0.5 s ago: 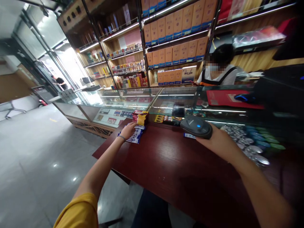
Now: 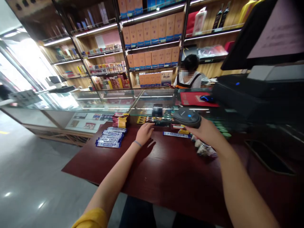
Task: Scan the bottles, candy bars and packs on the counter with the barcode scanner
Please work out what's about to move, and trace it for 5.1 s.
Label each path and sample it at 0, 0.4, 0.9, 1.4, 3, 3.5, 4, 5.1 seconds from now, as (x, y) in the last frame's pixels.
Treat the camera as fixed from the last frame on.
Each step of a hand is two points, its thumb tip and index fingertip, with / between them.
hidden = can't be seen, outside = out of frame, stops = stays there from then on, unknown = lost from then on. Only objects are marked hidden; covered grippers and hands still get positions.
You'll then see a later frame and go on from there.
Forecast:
gray handheld barcode scanner: (187, 117) (210, 113) (209, 113) (207, 111) (173, 124) (171, 126) hidden (220, 114)
blue and white candy bar: (176, 134) (181, 135) (181, 136) (169, 128) (117, 129) stops
left hand: (152, 129)/(155, 124) (173, 135)/(176, 131) (174, 139)/(175, 135) (164, 130)/(166, 130) (115, 132)/(117, 127) (107, 138)/(113, 134) (112, 136)/(116, 131) (181, 133)/(185, 128)
right hand: (184, 126)/(184, 117) (204, 123)/(204, 118) (205, 123)/(204, 117) (200, 120)/(202, 117) (173, 133)/(174, 123) (171, 134)/(171, 122) unknown

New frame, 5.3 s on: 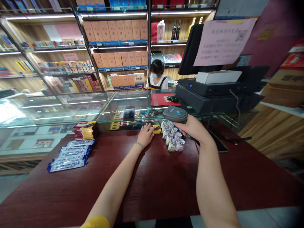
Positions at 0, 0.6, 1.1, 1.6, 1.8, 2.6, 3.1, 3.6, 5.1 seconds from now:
gray handheld barcode scanner: (176, 115) (170, 114) (152, 122) (141, 132) (138, 134) (141, 131) (145, 127) (147, 125) (177, 113)
red and yellow snack pack: (154, 127) (143, 130) (123, 132) (113, 131) (113, 131) (105, 128) (84, 126) (87, 124) (84, 124)
left hand: (153, 134)/(155, 128) (142, 135)/(144, 130) (122, 134)/(124, 135) (119, 134)/(115, 130) (113, 133)/(114, 131) (105, 129)/(102, 128) (80, 130)/(85, 125) (90, 130)/(91, 125) (160, 136)/(159, 130)
right hand: (174, 124)/(174, 120) (167, 123)/(167, 119) (152, 132)/(151, 122) (144, 141)/(142, 130) (141, 142)/(140, 133) (142, 139)/(141, 128) (144, 136)/(144, 124) (146, 134)/(146, 124) (175, 124)/(179, 123)

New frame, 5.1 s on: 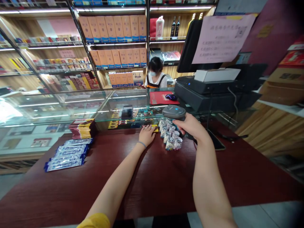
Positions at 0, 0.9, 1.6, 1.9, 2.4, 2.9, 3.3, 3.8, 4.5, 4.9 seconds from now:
gray handheld barcode scanner: (174, 112) (156, 116) (132, 135) (132, 133) (137, 128) (141, 125) (141, 124) (142, 123) (165, 117) (176, 114)
red and yellow snack pack: (152, 127) (121, 131) (108, 129) (109, 129) (96, 126) (81, 122) (85, 123) (86, 123) (81, 122) (81, 122)
left hand: (158, 135)/(157, 128) (115, 130)/(116, 132) (103, 133)/(101, 133) (103, 132)/(102, 133) (88, 129)/(87, 130) (76, 127)/(75, 122) (84, 128)/(84, 124) (89, 129)/(84, 123) (142, 134)/(144, 128) (154, 133)/(155, 127)
right hand: (173, 123)/(176, 121) (153, 125)/(156, 122) (133, 144)/(133, 135) (133, 142)/(134, 133) (136, 136)/(137, 125) (139, 134)/(141, 126) (139, 134)/(141, 126) (139, 133)/(142, 126) (165, 126)/(168, 125) (174, 123)/(180, 124)

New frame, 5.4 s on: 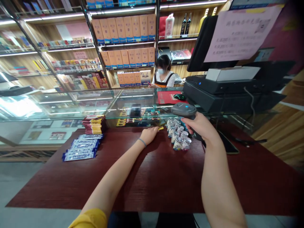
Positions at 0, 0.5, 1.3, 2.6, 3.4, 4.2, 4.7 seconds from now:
gray handheld barcode scanner: (184, 110) (159, 118) (139, 136) (146, 127) (147, 126) (191, 117) (197, 115)
red and yellow snack pack: (158, 129) (126, 131) (116, 130) (93, 119) (96, 118) (93, 117) (93, 117)
left hand: (158, 132)/(158, 129) (120, 130)/(124, 130) (120, 129)/(121, 126) (91, 120)/(97, 118) (99, 126)/(98, 116) (172, 139)/(168, 129) (182, 148)/(182, 139)
right hand: (181, 120)/(185, 121) (158, 127)/(160, 125) (141, 144)/(139, 135) (146, 136)/(146, 126) (147, 134)/(147, 123) (190, 127)/(193, 125) (195, 124)/(199, 124)

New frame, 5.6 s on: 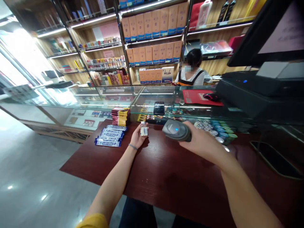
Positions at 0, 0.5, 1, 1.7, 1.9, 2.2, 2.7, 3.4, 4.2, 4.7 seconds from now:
gray handheld barcode scanner: (177, 130) (166, 139) (173, 134) (179, 130) (180, 129) (189, 124) (238, 112) (275, 112) (219, 114) (199, 125)
small foil-wrapped bottle: (144, 130) (143, 130) (134, 125) (133, 120) stops
small foil-wrapped bottle: (212, 143) (212, 143) (212, 143) (212, 143) (212, 143) (212, 143) (212, 143) (213, 143) (157, 129) (145, 129)
left hand: (142, 125)/(145, 123) (141, 124)/(145, 123) (138, 124)/(134, 120) (136, 120)/(133, 117) (136, 120)/(133, 116) (141, 124)/(132, 116) (162, 132)/(151, 120) (207, 148)/(205, 136) (154, 128)/(153, 122) (144, 126)/(147, 123)
right hand: (180, 140)/(180, 129) (171, 149)/(168, 139) (175, 143)/(173, 131) (182, 139)/(178, 129) (182, 139)/(178, 128) (188, 134)/(186, 125) (226, 125)/(231, 126) (255, 124)/(266, 131) (210, 126)/(212, 124) unknown

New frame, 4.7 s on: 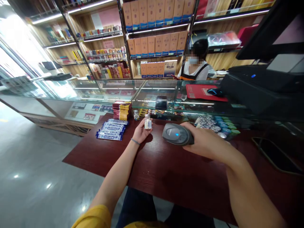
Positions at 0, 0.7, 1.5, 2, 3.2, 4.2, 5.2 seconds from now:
gray handheld barcode scanner: (205, 119) (182, 130) (187, 129) (194, 125) (292, 120) (187, 131) hidden
small foil-wrapped bottle: (148, 123) (139, 117) (136, 116) (135, 115) (136, 117) (136, 117) hidden
small foil-wrapped bottle: hidden hidden hidden hidden (209, 130) (151, 125) (134, 116)
left hand: (146, 120)/(149, 117) (140, 117)/(137, 113) (137, 120)/(135, 114) (136, 119)/(131, 112) (205, 135)/(206, 125) (148, 122)/(152, 119) (139, 119)/(130, 111)

